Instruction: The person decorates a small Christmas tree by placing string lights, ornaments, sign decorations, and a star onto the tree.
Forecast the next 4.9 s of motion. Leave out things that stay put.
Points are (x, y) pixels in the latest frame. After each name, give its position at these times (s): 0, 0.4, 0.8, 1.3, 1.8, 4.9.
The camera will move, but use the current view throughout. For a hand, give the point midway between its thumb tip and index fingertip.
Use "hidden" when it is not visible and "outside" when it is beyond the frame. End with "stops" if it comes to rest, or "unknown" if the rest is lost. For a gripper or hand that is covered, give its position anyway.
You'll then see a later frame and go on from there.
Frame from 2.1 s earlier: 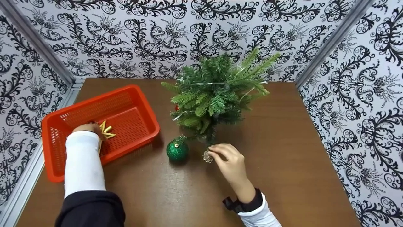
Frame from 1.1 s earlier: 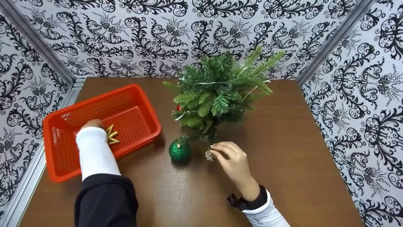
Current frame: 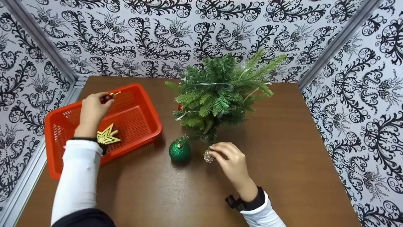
small red ball ornament: (106, 98) (132, 112) (155, 142) (170, 154) (169, 155) (193, 163)
frosted pinecone ornament: (208, 156) (208, 158) (208, 159) (207, 161) (173, 140) (173, 140)
left hand: (113, 100) (136, 113) (158, 144) (174, 156) (172, 156) (196, 164)
right hand: (211, 152) (210, 153) (209, 155) (211, 152) (217, 151) (208, 137)

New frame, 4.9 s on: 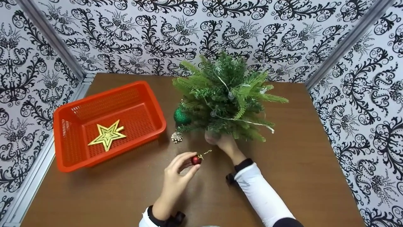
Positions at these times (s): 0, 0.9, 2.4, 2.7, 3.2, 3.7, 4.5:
small red ball ornament: (196, 160) (204, 164) (207, 154) (208, 144) (208, 142) (208, 145) (207, 148)
left hand: (198, 162) (206, 166) (210, 156) (211, 145) (211, 143) (211, 147) (210, 150)
right hand: (212, 135) (212, 160) (220, 145) (219, 129) (218, 127) (217, 135) (219, 133)

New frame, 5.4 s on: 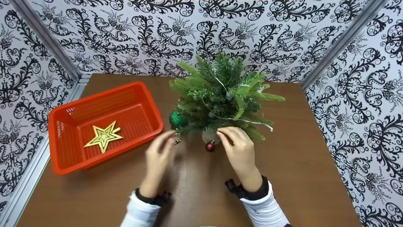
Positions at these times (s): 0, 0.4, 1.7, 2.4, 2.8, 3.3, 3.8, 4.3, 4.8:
gold star tree topper: (103, 136) (103, 136) hidden hidden (105, 118) (116, 92) (151, 106) (190, 134) (212, 134)
left hand: (174, 138) (125, 120) unknown
right hand: (219, 133) (221, 134) (221, 137) (221, 136) (221, 136) (220, 136) (220, 137) (216, 149) (222, 153)

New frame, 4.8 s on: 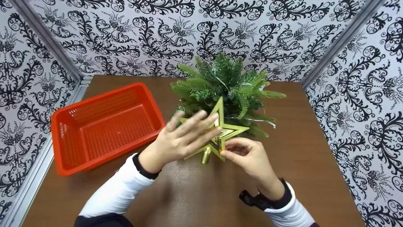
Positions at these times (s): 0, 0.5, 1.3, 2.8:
gold star tree topper: (214, 132) (244, 116) (244, 34) hidden
left hand: (211, 128) (214, 123) (221, 51) unknown
right hand: (224, 151) (256, 130) (255, 50) unknown

